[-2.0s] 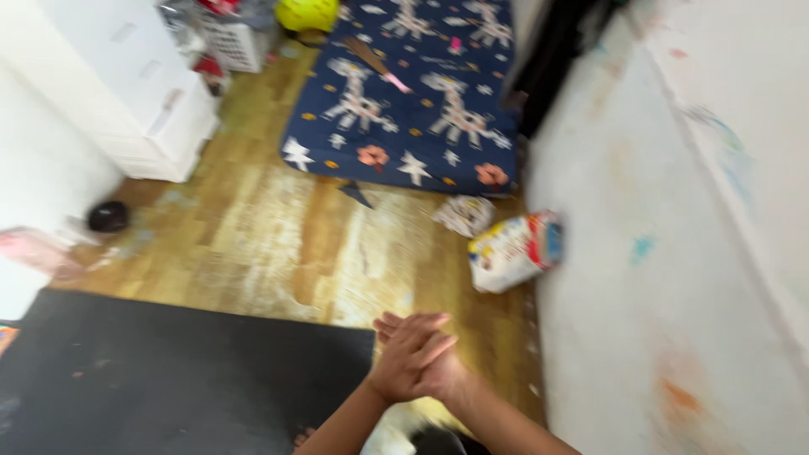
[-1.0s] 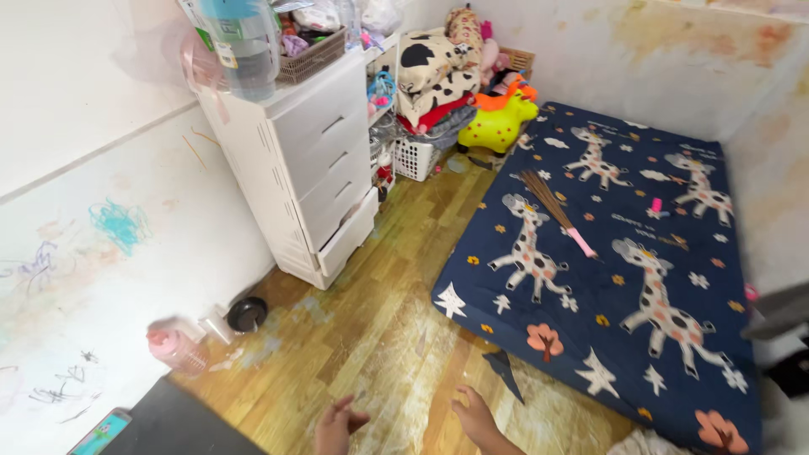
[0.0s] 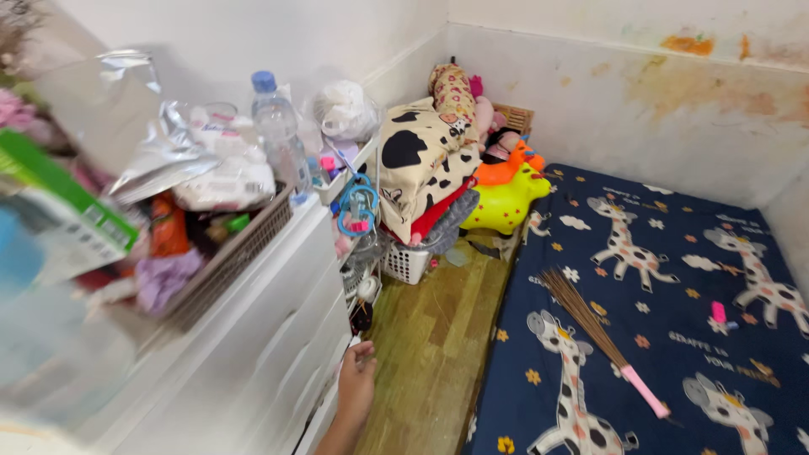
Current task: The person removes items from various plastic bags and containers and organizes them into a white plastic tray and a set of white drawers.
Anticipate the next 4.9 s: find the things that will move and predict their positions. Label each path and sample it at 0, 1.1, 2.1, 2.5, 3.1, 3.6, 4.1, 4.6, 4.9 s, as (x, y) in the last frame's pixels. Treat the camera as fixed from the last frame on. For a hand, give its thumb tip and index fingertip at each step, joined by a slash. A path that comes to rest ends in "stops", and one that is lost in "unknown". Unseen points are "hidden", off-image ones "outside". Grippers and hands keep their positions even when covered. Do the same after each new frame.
white plastic bag with red print: (298, 126) (298, 126) (265, 75) (301, 44) (383, 64) (405, 84) (384, 122) (373, 210) (366, 208)
clear bag stuffed with white plastic: (344, 111) (331, 123) (332, 117) (333, 108) stops
left hand: (372, 355)/(370, 342) (376, 149)/(380, 141) (227, 48)/(223, 55) (259, 31)/(263, 36) (393, 69)/(385, 49) (405, 76)/(398, 59) (390, 116)/(373, 112) (347, 188)/(353, 198) (339, 183)/(321, 189)

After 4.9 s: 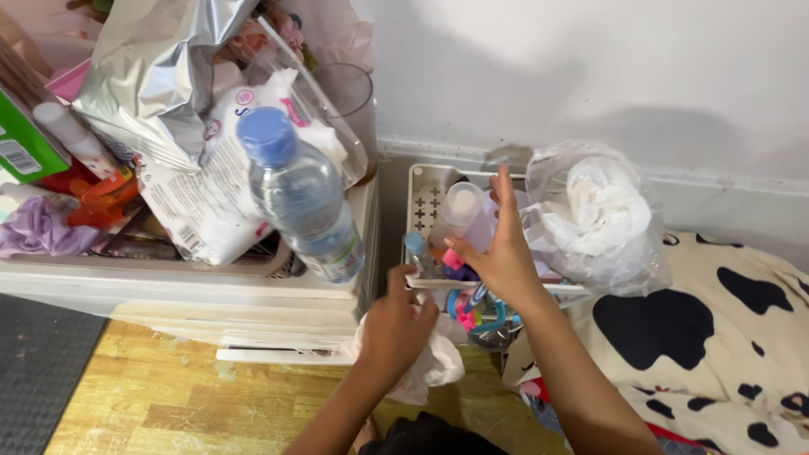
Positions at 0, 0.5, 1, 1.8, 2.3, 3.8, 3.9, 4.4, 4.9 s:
white plastic bag with red print: (423, 360) (346, 414) (285, 366) (241, 417) outside (123, 343) (130, 333) (141, 349) outside
clear baby bottle: (458, 215) (474, 207) (466, 191) (480, 250) (169, 343) (245, 346) stops
small bottle with blue cap: (420, 253) (444, 253) (438, 247) (433, 295) hidden hidden hidden hidden hidden
white plastic drawer: (177, 293) (177, 293) (177, 293) (183, 342) (138, 393) (44, 437) stops
white Selection cotton pack: (215, 183) (215, 183) (215, 183) (215, 183) (215, 183) outside outside (127, 311) outside
silver foil pouch: (164, 76) (164, 76) (164, 76) (164, 76) (164, 76) (164, 76) (164, 76) (189, 121) (230, 97)
left hand: (430, 306)/(414, 280) (371, 354)/(375, 358) (258, 328)/(267, 320) (232, 357)/(247, 350) (198, 408)/(218, 398) (71, 237)/(159, 251) (72, 220)/(166, 236) (156, 266)/(171, 234) (35, 360)/(74, 316)
right hand: (444, 244)/(499, 171) (436, 242)/(443, 225) (434, 218)/(447, 219) (459, 233)/(469, 242) (151, 407)/(142, 381) (124, 285)/(84, 270) (129, 306)/(84, 294) (202, 206)/(201, 165) (208, 128)/(238, 95)

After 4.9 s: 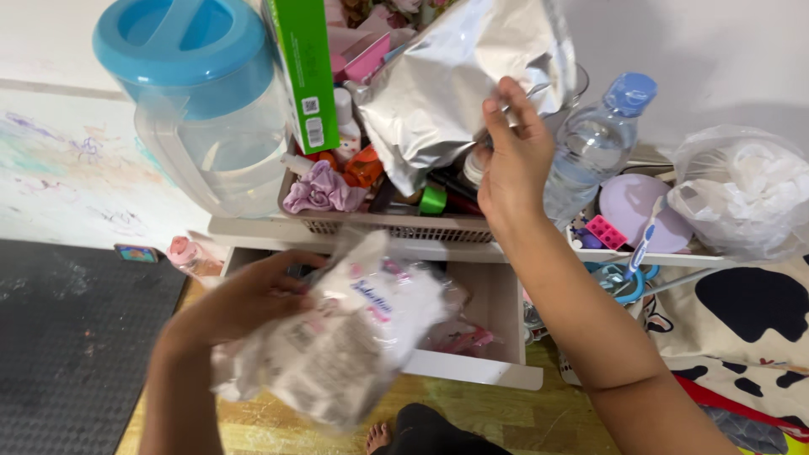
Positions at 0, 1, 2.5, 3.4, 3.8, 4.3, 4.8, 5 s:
white plastic bag with red print: (238, 369) (130, 358) (233, 326) (145, 411) (232, 367) (257, 355) (328, 347) (315, 348)
white Selection cotton pack: (351, 331) (270, 282) stops
silver foil pouch: (461, 88) (391, 281) (356, 294) (348, 286) stops
green and white snack box: (301, 73) (301, 73) (301, 73) (301, 73) (290, 49) (361, 23) (451, 320) (443, 317)
left hand: (314, 298)/(325, 267) (193, 282)/(177, 282) (317, 290)/(323, 255) (211, 324)/(212, 324) (254, 290)/(258, 284) (313, 295)/(317, 291) (372, 304)/(369, 287) (355, 296)/(354, 293)
right hand: (487, 106)/(499, 82) (432, 275)/(428, 263) (374, 297)/(374, 291) (365, 254)/(364, 217) (288, 66)/outside (390, 61)/outside (498, 370)/(532, 348) (494, 364)/(497, 363)

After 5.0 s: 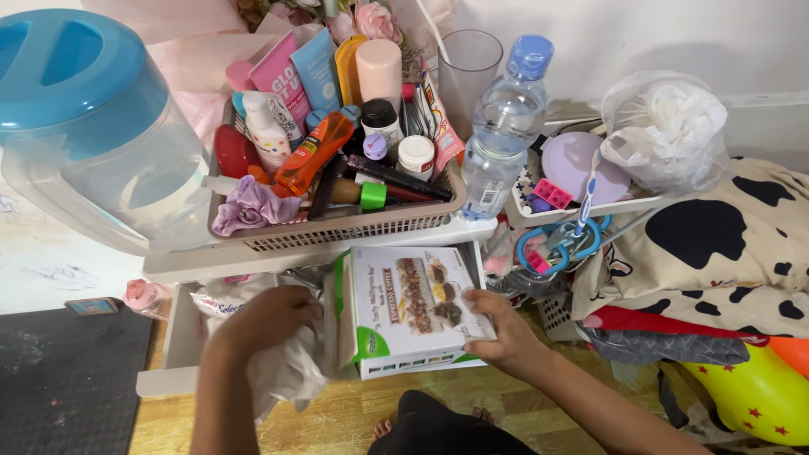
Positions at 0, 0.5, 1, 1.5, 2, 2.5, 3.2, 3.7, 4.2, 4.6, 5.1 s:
white plastic bag with red print: (284, 369) (302, 365) (302, 368) (284, 363) (200, 439) (216, 368) (222, 363) (420, 397) (569, 250) (514, 221) (510, 204)
clear bag stuffed with white plastic: (666, 130) (666, 130) (666, 130) (666, 130) (666, 130) (666, 130) (666, 130) (666, 130) (658, 133) (686, 133) (719, 133)
white plastic drawer: (316, 372) (316, 372) (316, 372) (316, 372) (302, 365) (320, 289) (333, 281) (306, 302) stops
green and white snack box: (411, 310) (416, 310) (414, 289) (407, 276) (407, 276) hidden hidden hidden hidden hidden hidden
left hand: (316, 308)/(317, 305) (399, 381)/(399, 314) (408, 335)/(396, 282) (375, 314)/(354, 280) (178, 386)/(141, 372) (194, 319)/(158, 304) (207, 319)/(158, 311) (467, 371)/(466, 349) (580, 198)/(576, 191) (535, 176)/(507, 180) (536, 166)/(514, 175)
right hand: (465, 345)/(465, 343) (470, 353)/(463, 354) (461, 325)/(453, 294) (425, 373)/(414, 337) (446, 370)/(476, 299) (443, 279)/(501, 230) (462, 270)/(481, 236) (620, 200)/(703, 170) (672, 160)/(687, 139) (698, 132)/(714, 117) (738, 124)/(758, 108)

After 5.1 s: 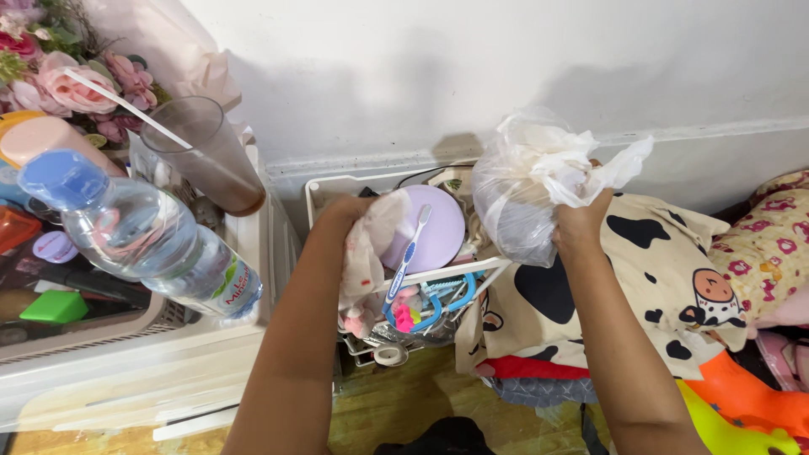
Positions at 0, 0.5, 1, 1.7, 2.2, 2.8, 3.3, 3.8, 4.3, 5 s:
white plastic bag with red print: (369, 246) (371, 228) (384, 159) (473, 116) (652, 172) (621, 263) (510, 432) outside outside outside
clear bag stuffed with white plastic: (537, 183) (599, 204) (564, 229) (394, 237) (362, 218) stops
round lilac lamp with black cord: (421, 229) (424, 225) (427, 81) (560, 17) outside (784, 188) outside outside outside outside
left hand: (392, 205)/(376, 214) (388, 186)/(375, 189) (396, 67)/(371, 48) (514, 40)/outside (698, 85)/(679, 39) (608, 142)/(608, 145) (627, 391)/(618, 376) (583, 402)/(559, 369) (535, 428)/(533, 400) (510, 443)/(507, 407)
right hand: (556, 173)/(576, 154) (631, 199)/(656, 186) (586, 210)/(611, 192) (401, 240)/(409, 201) (627, 201)/(606, 182) (684, 359)/(659, 375) (718, 408)/(709, 425) outside outside outside/(547, 453)

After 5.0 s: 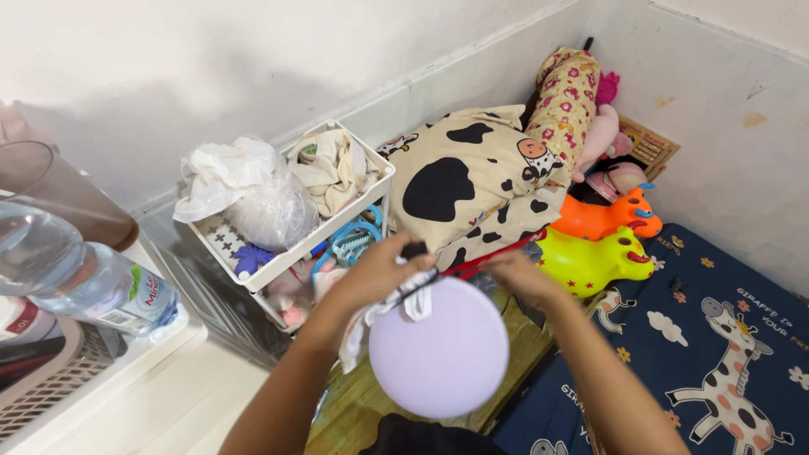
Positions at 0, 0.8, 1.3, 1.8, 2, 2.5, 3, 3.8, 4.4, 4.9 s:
white plastic bag with red print: (367, 322) (372, 340) (405, 294) (389, 345) (345, 310) (389, 323) (356, 324) (365, 355) (364, 343) (302, 340)
round lilac lamp with black cord: (437, 348) (435, 379) (463, 261) (457, 362) (436, 299) (448, 275) (430, 331) (432, 363) (429, 358) (448, 300)
left hand: (430, 253)/(421, 241) (439, 281)/(432, 260) (398, 224)/(391, 226) (442, 283)/(428, 275) (412, 258)/(393, 258) (376, 244)/(374, 246) (406, 273)/(390, 269) (417, 292)/(407, 291) (358, 280)/(357, 283) (261, 314)/(258, 316)
right hand: (482, 272)/(478, 276) (472, 270)/(486, 280) (442, 346)/(436, 353) (491, 288)/(480, 281) (478, 305)/(457, 271) (436, 368)/(419, 346) (465, 301)/(456, 304) (446, 295)/(433, 302) (418, 319)/(402, 304) (428, 279)/(416, 264)

